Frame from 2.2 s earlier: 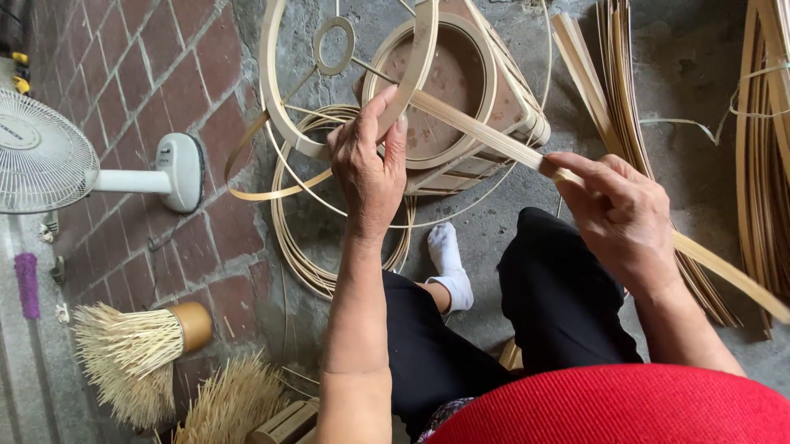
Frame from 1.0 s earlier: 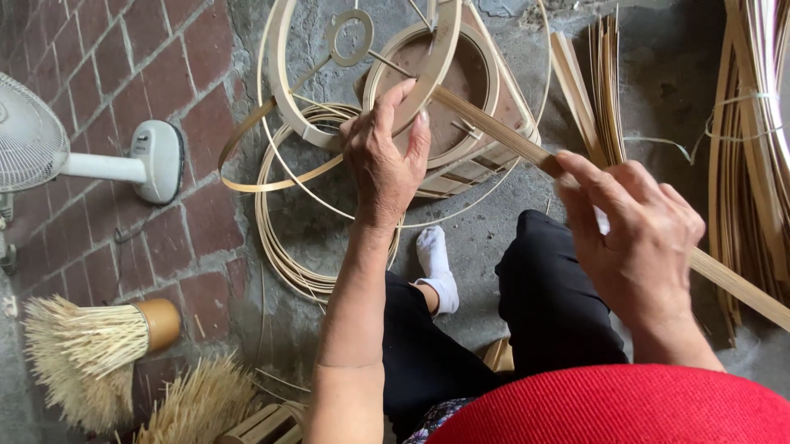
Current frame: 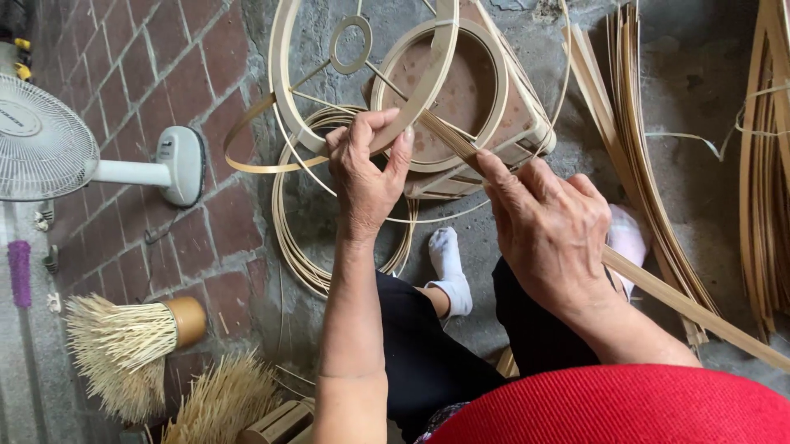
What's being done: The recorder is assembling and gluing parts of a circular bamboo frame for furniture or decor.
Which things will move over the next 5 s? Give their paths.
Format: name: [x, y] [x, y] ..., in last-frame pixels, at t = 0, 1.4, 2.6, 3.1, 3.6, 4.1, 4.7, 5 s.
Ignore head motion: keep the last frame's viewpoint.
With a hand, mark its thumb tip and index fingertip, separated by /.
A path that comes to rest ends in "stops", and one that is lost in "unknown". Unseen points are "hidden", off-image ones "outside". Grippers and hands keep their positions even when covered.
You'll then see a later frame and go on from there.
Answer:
round bamboo lampshade frame: [393, 72] [386, 71] [353, 120] [350, 114] [353, 123] [344, 121] [355, 128] [339, 134]
long flat bamboo strip: [592, 244] [593, 252] hidden [646, 247] [687, 230] [761, 198] outside outside
left hand: [410, 131]/[394, 114] [414, 133]/[395, 123] [405, 151]/[387, 148] [405, 138]/[386, 138] [408, 155]/[388, 154] [404, 149]/[386, 151] [411, 155]/[391, 148] [385, 201]/[375, 204]

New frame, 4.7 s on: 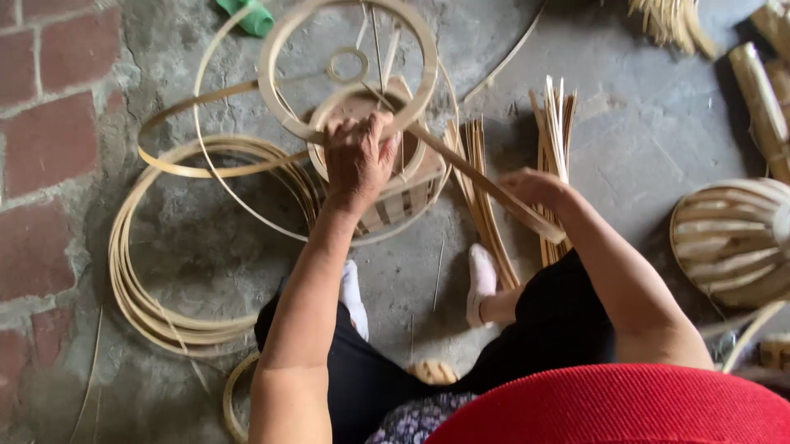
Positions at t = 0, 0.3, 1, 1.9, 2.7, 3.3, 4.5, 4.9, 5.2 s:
round bamboo lampshade frame: [354, 96] [361, 87] [354, 77] [350, 85] [355, 84] [362, 86] [360, 85] [359, 70] [340, 87]
long flat bamboo strip: [543, 227] [547, 223] [542, 219] [518, 194] [520, 202] [513, 205] [511, 198] [512, 216] [514, 243]
left hand: [394, 129]/[386, 117] [375, 156]/[366, 156] [386, 228]/[388, 225] [364, 168]/[367, 170] [361, 162]/[356, 158] [359, 162]/[355, 157] [362, 159]/[358, 149] [359, 185]/[355, 173] [363, 229]/[369, 223]
right hand: [499, 195]/[491, 186] [503, 186]/[495, 182] [510, 191]/[507, 183] [457, 174]/[446, 172] [439, 180]/[429, 180] [430, 181]/[420, 179] [435, 175]/[427, 177] [451, 170]/[446, 169] [469, 158]/[465, 155]

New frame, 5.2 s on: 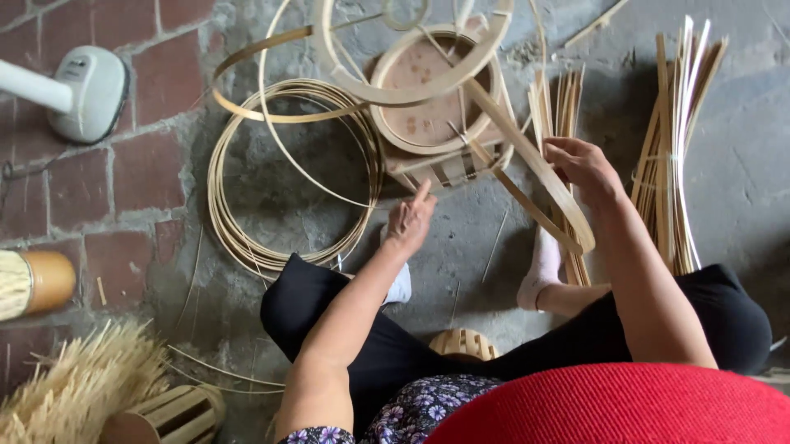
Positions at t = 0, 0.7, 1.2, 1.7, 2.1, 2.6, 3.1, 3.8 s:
round bamboo lampshade frame: [417, 52] [417, 52] [417, 52] [404, 82] [408, 78] [410, 70] [413, 54] [423, 27]
left hand: [422, 207]/[429, 202] [430, 147]/[427, 146] [374, 120]/[371, 103] [365, 124]/[351, 100] [342, 108]/[331, 78] [332, 103]/[323, 81] [344, 100]/[331, 72] [322, 113]/[323, 118]
right hand: [550, 148]/[545, 143] [643, 169]/[644, 147] [554, 98]/[543, 90] [513, 62]/[500, 58] [488, 88]/[489, 93] [486, 71]/[479, 84] [486, 52]/[480, 54] [501, 71]/[495, 68]

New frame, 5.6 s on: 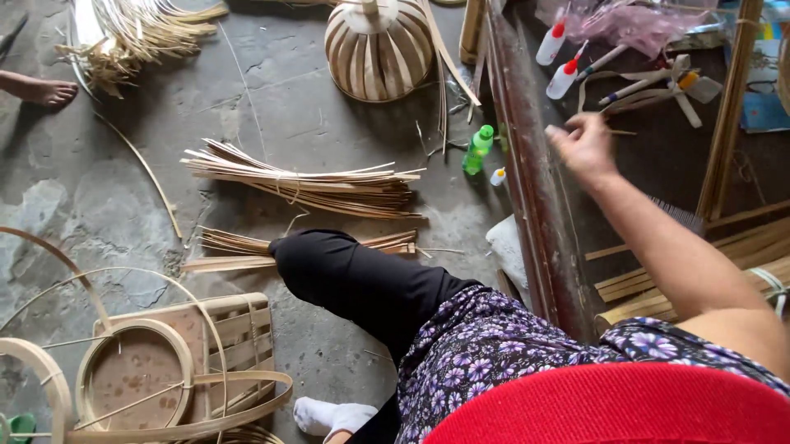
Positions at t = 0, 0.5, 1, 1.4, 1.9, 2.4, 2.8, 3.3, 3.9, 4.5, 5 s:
glue bottle with red nozzle: [563, 79] [561, 95] [357, 201] [88, 341] [101, 354] [93, 386] [98, 391] [98, 395] [106, 387] stops
right hand: [545, 133]/[568, 123] [515, 102]/[536, 75] unknown

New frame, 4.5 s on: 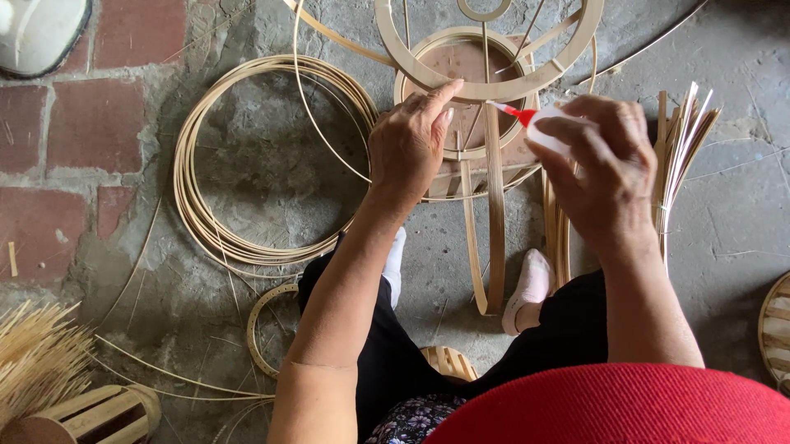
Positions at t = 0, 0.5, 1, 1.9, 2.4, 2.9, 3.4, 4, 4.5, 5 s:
round bamboo lampshade frame: [476, 47] [479, 46] [476, 51] [435, 37] stops
glue bottle with red nozzle: [552, 130] [558, 129] [563, 128] outside outside outside hidden hidden hidden hidden
small bundle of bamboo strips: [555, 222] [555, 222] [555, 222] [555, 222] [555, 222] [555, 222] [555, 222] [530, 193] [547, 190] [563, 180]
right hand: [530, 141]/[547, 132] [538, 142]/[552, 125] [537, 138]/[563, 125] outside outside outside [639, 297]/[640, 292] [528, 266]/[534, 257] [550, 261]/[559, 262] [564, 231]/[573, 225]

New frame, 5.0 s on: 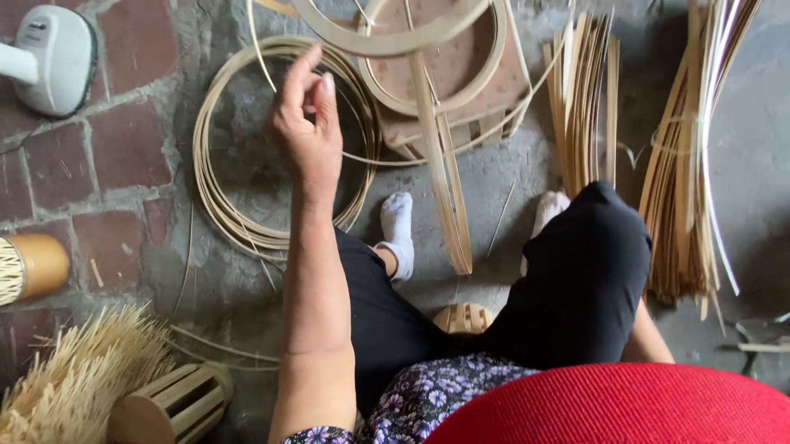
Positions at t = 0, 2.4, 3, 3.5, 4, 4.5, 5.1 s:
flat wooden ring with holes: [329, 323] [329, 323] [185, 294] [241, 282] [238, 348] outside outside
small blue clipper tool: hidden [310, 231] [308, 223] [348, 250] [337, 303] [299, 245] [450, 124]
small bundle of bamboo strips: [580, 136] [496, 228] stops
left hand: [326, 75]/[316, 50] [315, 235]/[290, 229] [317, 223]/[298, 221] [363, 253]/[344, 241] [346, 290]/[342, 296] [319, 225]/[302, 218] [461, 98]/[464, 59]

